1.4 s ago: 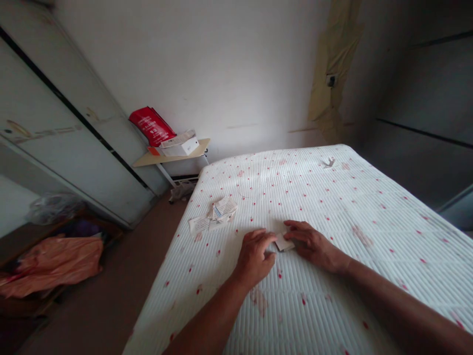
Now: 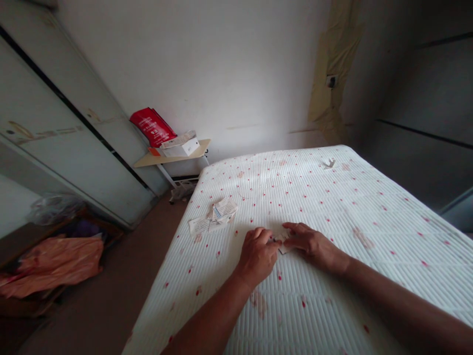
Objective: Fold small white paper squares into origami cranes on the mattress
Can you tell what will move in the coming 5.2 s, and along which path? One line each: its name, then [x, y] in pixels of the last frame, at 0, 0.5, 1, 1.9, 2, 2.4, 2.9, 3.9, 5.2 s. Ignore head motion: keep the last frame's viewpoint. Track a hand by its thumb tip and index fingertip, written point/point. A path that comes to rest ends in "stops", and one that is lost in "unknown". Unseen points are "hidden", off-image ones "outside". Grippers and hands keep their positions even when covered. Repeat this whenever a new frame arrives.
right hand: [296, 244]/[284, 248] [301, 251]/[292, 253] [296, 249]/[286, 250] [301, 251]/[288, 242] [300, 251]/[288, 243] [298, 250]/[289, 247] [290, 249]/[290, 249] [289, 243]/[288, 247] [291, 237]/[291, 245]

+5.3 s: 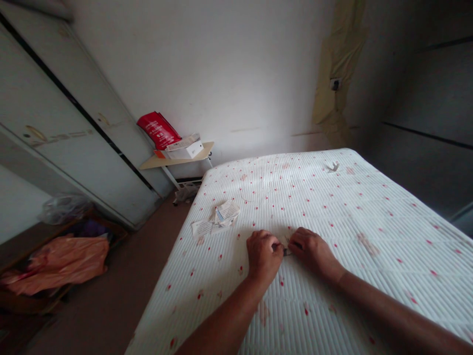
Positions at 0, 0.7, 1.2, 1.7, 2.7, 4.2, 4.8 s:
right hand: [293, 242]/[294, 250] [294, 243]/[295, 251] [294, 242]/[295, 249] [295, 243]/[295, 249] [296, 243]/[289, 233] [300, 246]/[290, 231] [304, 246]/[287, 232]

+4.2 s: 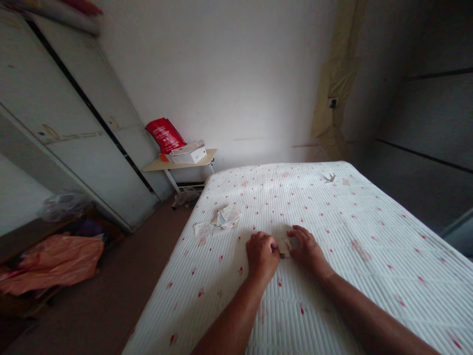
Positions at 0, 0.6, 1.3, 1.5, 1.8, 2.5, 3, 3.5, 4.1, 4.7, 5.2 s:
left hand: [274, 249]/[275, 248] [274, 249]/[277, 249] [282, 257]/[284, 255] [291, 266]/[282, 255] [283, 262]/[281, 252] [275, 254]/[279, 251] [273, 254]/[279, 252] [274, 255]/[279, 254] stops
right hand: [298, 250]/[289, 236] [301, 251]/[286, 236] [294, 245]/[285, 246] [293, 245]/[285, 247] [294, 246]/[287, 249] [295, 254]/[284, 246] [291, 254]/[283, 253] [289, 250]/[285, 255] [290, 247]/[287, 253] stops

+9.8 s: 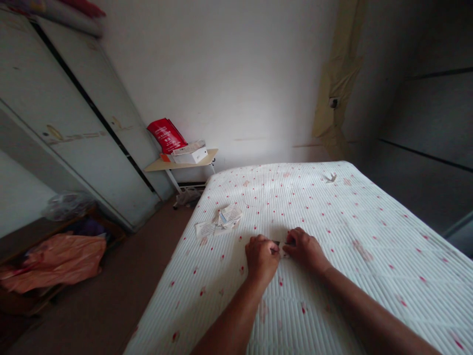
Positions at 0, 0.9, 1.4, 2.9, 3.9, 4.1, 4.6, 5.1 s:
left hand: [276, 252]/[278, 252] [278, 255]/[285, 251] [281, 252]/[283, 252] [269, 240]/[272, 246] [269, 245]/[271, 253] [268, 251]/[269, 252] [266, 254]/[272, 255] [267, 254]/[271, 257]
right hand: [289, 246]/[289, 245] [292, 246]/[281, 245] [289, 246]/[279, 245] [292, 246]/[284, 235] [284, 249]/[280, 251] [285, 249]/[282, 253] [283, 255]/[282, 259] [283, 248]/[284, 256]

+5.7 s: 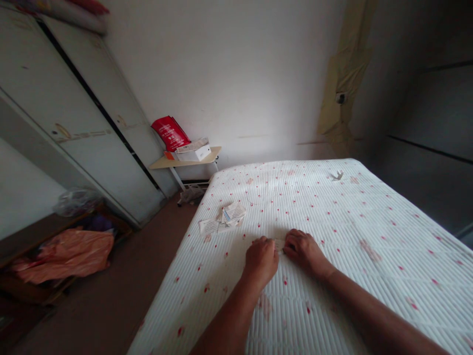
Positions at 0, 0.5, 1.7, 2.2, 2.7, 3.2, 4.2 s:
left hand: [272, 251]/[274, 252] [271, 249]/[271, 250] [272, 251]/[271, 251] [273, 251]/[271, 251] [273, 251]/[272, 251] [274, 253]/[281, 251] [275, 253]/[286, 250]
right hand: [288, 245]/[289, 252] [289, 246]/[289, 250] [288, 247]/[287, 246] [291, 248]/[286, 243] [296, 246]/[289, 240] [293, 247]/[289, 244] [292, 255]/[289, 259]

